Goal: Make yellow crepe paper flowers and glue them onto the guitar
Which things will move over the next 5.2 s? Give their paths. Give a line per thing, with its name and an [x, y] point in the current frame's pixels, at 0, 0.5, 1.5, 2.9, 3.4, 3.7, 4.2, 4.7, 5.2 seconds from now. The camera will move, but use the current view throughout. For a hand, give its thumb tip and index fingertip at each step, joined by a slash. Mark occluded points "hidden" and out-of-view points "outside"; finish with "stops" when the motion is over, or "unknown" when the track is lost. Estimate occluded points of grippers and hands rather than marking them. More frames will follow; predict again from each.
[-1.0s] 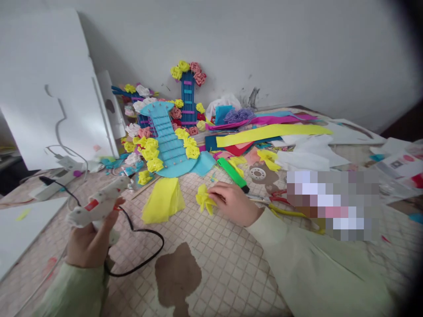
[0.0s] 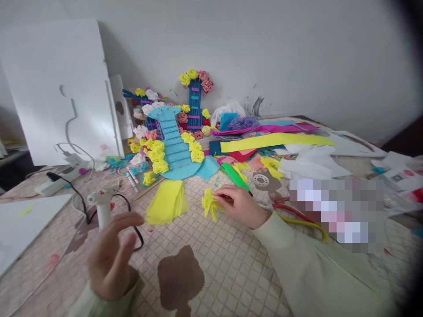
yellow crepe paper flower: [210, 203] [208, 206] [204, 208] [204, 207] [200, 205] [210, 215] stops
thin wooden stick: hidden [225, 201] [221, 205] [218, 208] [228, 194] [224, 204] [222, 208] stops
left hand: [127, 233]/[135, 225] [216, 206]/[211, 204] [207, 210]/[204, 209] [208, 210]/[206, 206] [199, 202]/[199, 200] [208, 214]/[211, 206] [206, 209]/[211, 206] [208, 209]/[211, 206] [213, 213]/[216, 211]
right hand: [217, 198]/[213, 199] [216, 201]/[210, 201] [213, 207]/[209, 207] [212, 208]/[209, 212] [220, 197]/[218, 190] [212, 208]/[208, 200] [212, 207]/[204, 207] [210, 207]/[205, 204] [212, 206]/[208, 204]

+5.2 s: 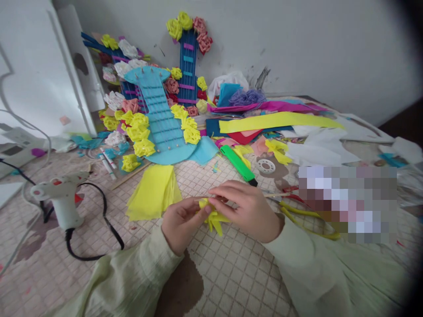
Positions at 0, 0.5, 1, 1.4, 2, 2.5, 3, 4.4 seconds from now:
yellow crepe paper flower: [210, 214] [211, 214] [211, 213] [211, 215] [209, 212] [206, 208] [192, 199] [207, 195]
left hand: [215, 208]/[218, 206] [213, 209]/[217, 208] [208, 205]/[215, 201] [208, 206]/[214, 205] [205, 203]/[208, 202] [210, 205]/[207, 202] [192, 189]/[192, 191] unknown
right hand: [213, 200]/[208, 197] [213, 201]/[208, 202] [211, 201]/[206, 199] [211, 203]/[205, 204] [211, 202]/[205, 203] [210, 199]/[208, 202] [194, 190]/[191, 192] [216, 185]/[211, 190]

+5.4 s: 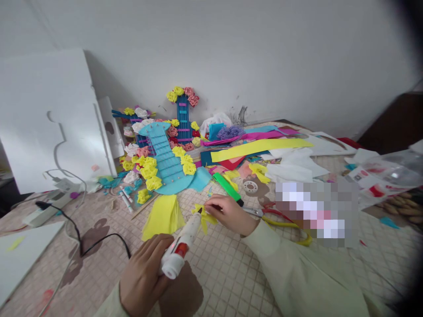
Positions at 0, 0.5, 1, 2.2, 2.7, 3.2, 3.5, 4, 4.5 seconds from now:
white hot glue gun: [182, 244] [182, 241] [180, 241] [160, 241] [83, 219] [96, 225] stops
yellow crepe paper flower: [203, 215] [204, 215] [205, 216] [204, 215] [204, 214] [203, 218] [202, 220] [201, 224] [197, 222]
left hand: [174, 261]/[178, 246] [176, 259]/[179, 248] [175, 258]/[176, 250] [159, 254]/[160, 241] [100, 225]/[95, 231] unknown
right hand: [206, 207]/[204, 213] [206, 206]/[204, 213] [206, 207]/[204, 213] [208, 206]/[205, 211] [210, 207]/[206, 211] [209, 209]/[205, 213] [207, 211]/[204, 215] [205, 215]/[202, 219] [203, 219]/[199, 219]

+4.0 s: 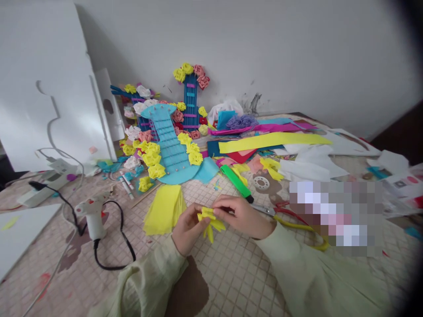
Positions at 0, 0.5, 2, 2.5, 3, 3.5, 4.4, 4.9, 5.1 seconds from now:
yellow crepe paper flower: [210, 220] [205, 218] [199, 207] [218, 226] [210, 219] [209, 226] [212, 233] [209, 226] [210, 228]
thin wooden stick: [225, 211] [223, 212] [229, 199] [227, 206] [226, 209] [222, 216] [222, 221] [218, 220] [218, 220]
left hand: [212, 218]/[207, 216] [209, 218]/[206, 215] [196, 207]/[194, 198] [214, 234]/[213, 212] [206, 227]/[210, 215] [211, 235]/[213, 221] [216, 241]/[206, 234] [213, 230]/[208, 230] [211, 228]/[206, 228]
right hand: [215, 212]/[211, 215] [213, 215]/[207, 215] [220, 201]/[216, 199] [215, 209]/[214, 210] [215, 225]/[211, 214] [216, 231]/[217, 227] [214, 237]/[213, 228] [213, 229]/[206, 214] [214, 226]/[205, 212]

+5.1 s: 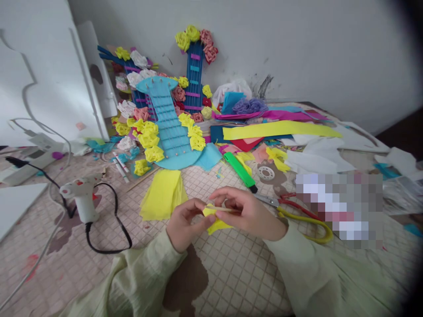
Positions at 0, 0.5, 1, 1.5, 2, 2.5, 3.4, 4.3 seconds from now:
thin wooden stick: [223, 210] [220, 207] [220, 207] [229, 204] [232, 204] [231, 204] [232, 203] [232, 208]
left hand: [215, 217]/[208, 217] [211, 212]/[209, 206] [210, 210]/[210, 210] [211, 211]/[212, 209] [209, 208]/[212, 210] [209, 212]/[213, 208] [210, 212]/[214, 208] [208, 211]/[211, 210]
right hand: [218, 216]/[209, 200] [216, 211]/[208, 201] [217, 208]/[207, 207] [217, 209]/[206, 206] [218, 208]/[208, 211] [213, 210]/[211, 206] [213, 207]/[210, 206] [212, 210]/[208, 204]

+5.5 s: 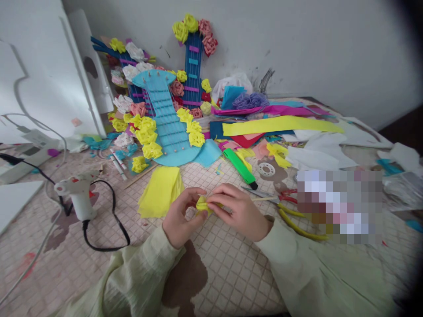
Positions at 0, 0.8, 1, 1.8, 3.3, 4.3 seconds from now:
yellow crepe paper flower: [204, 205] [203, 203] [203, 203] [205, 207] [208, 213] [203, 205]
thin wooden stick: [235, 202] [227, 202] [227, 202] [227, 204] stops
left hand: [208, 211]/[206, 194] [209, 208]/[203, 199] [208, 208]/[208, 204] [204, 206]/[207, 207] [208, 208]/[211, 211] [207, 208]/[208, 207]

